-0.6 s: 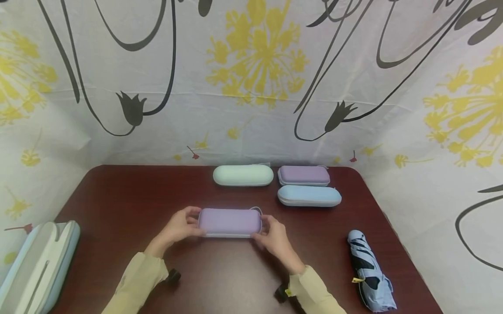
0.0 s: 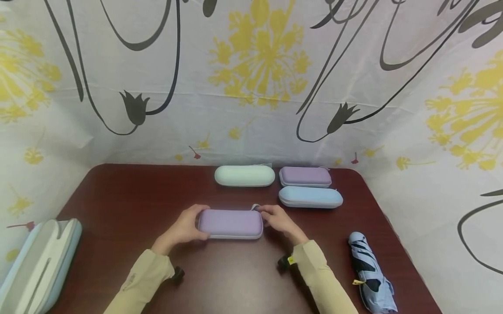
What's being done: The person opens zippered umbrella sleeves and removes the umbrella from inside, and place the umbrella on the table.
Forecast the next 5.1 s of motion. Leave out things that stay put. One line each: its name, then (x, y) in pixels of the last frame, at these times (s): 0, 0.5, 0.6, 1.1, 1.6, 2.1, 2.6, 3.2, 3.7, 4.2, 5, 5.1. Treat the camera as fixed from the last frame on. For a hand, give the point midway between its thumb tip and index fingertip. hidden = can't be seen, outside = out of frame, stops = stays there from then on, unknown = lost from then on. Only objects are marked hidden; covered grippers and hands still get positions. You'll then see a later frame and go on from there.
left hand: (214, 222) (214, 225) (214, 224) (214, 223) (214, 222) (214, 221) (214, 221) (214, 223) (213, 227) (211, 233) (214, 241) (216, 242)
right hand: (263, 212) (261, 213) (261, 213) (262, 214) (262, 211) (269, 214) (272, 226) (269, 229) (264, 230) (263, 230) (248, 240) (247, 241)

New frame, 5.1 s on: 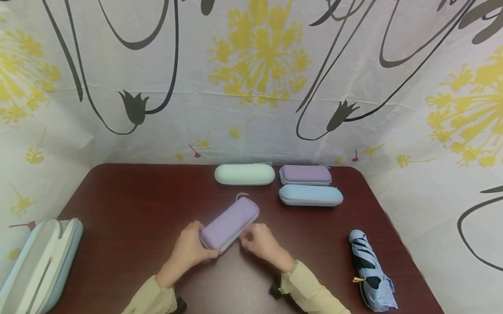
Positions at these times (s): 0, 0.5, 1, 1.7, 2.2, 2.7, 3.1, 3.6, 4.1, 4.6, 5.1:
left hand: (216, 240) (224, 245) (230, 249) (238, 202) (237, 209) (225, 210) (218, 212) (216, 214) (217, 214) (216, 219) (218, 222)
right hand: (247, 240) (248, 246) (251, 250) (253, 249) (253, 248) (258, 252) (262, 251) (263, 250) (265, 248) (266, 252) (269, 248)

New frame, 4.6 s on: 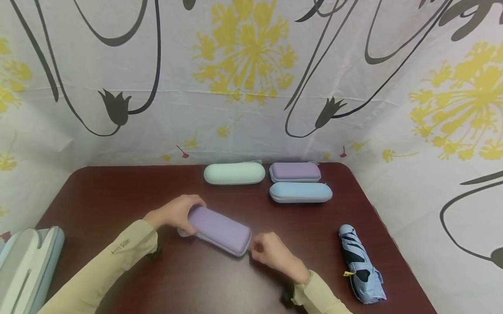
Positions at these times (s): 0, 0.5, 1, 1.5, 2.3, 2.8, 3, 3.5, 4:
right hand: (258, 252) (261, 247) (263, 245) (256, 247) (245, 249) (236, 251) (233, 250) (224, 251) (246, 215)

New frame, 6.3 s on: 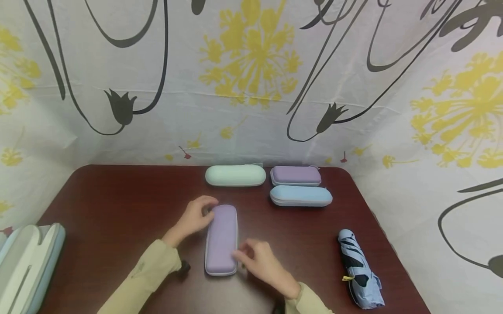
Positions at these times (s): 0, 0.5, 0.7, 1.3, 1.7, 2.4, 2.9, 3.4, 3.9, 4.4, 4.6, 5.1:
purple zippered umbrella case: (222, 240) (222, 240) (222, 240) (217, 239) (214, 238) (214, 238) (214, 238) (214, 238) (208, 239) (193, 239) (183, 240) (166, 242)
folded purple umbrella: hidden hidden hidden (226, 240) (226, 240) (224, 240) (223, 239) (222, 240) (232, 234) (253, 236) (263, 239) (284, 240)
left hand: (221, 208) (232, 225) (230, 227) (218, 229) (211, 232) (213, 232) (211, 231) (213, 230) (205, 230) (185, 232) (176, 232) (155, 234)
right hand: (240, 254) (249, 241) (249, 240) (236, 228) (227, 227) (224, 229) (221, 229) (225, 230) (236, 224) (257, 226) (267, 228) (289, 230)

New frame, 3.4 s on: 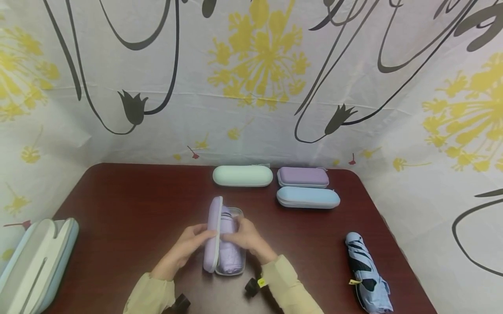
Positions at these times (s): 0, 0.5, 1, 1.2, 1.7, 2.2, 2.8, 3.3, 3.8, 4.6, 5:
purple zippered umbrella case: (221, 237) (215, 238) (200, 238) (191, 239) (174, 240) (144, 244) (107, 251) (94, 254) (92, 253) (92, 253) (88, 253)
folded purple umbrella: (229, 239) (238, 234) (259, 236) (269, 239) (291, 241) (316, 252) (332, 259) (342, 265) stops
left hand: (219, 230) (211, 229) (192, 230) (183, 231) (163, 232) (132, 237) (102, 243) (96, 252) (94, 252) (95, 243) (116, 234)
right hand: (231, 230) (242, 223) (263, 226) (273, 229) (295, 231) (322, 242) (337, 248) (346, 251) (349, 252) (346, 250) (342, 243)

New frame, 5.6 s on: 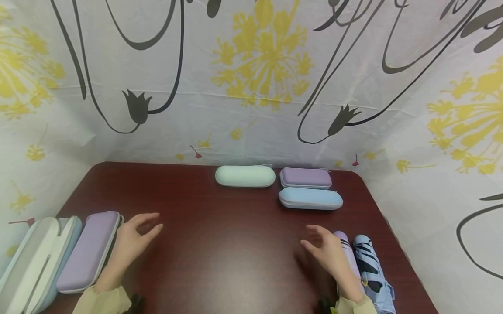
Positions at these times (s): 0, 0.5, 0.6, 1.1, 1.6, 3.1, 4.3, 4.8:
mint green umbrella case: (245, 176) (245, 176) (245, 176) (245, 176) (245, 176) (244, 175) (229, 192) (229, 206)
left hand: (163, 221) (187, 213) (191, 211) (207, 205) (217, 191) (224, 175) (206, 192) (204, 207)
right hand: (309, 235) (290, 227) (286, 225) (276, 216) (275, 197) (273, 176) (260, 193) (262, 208)

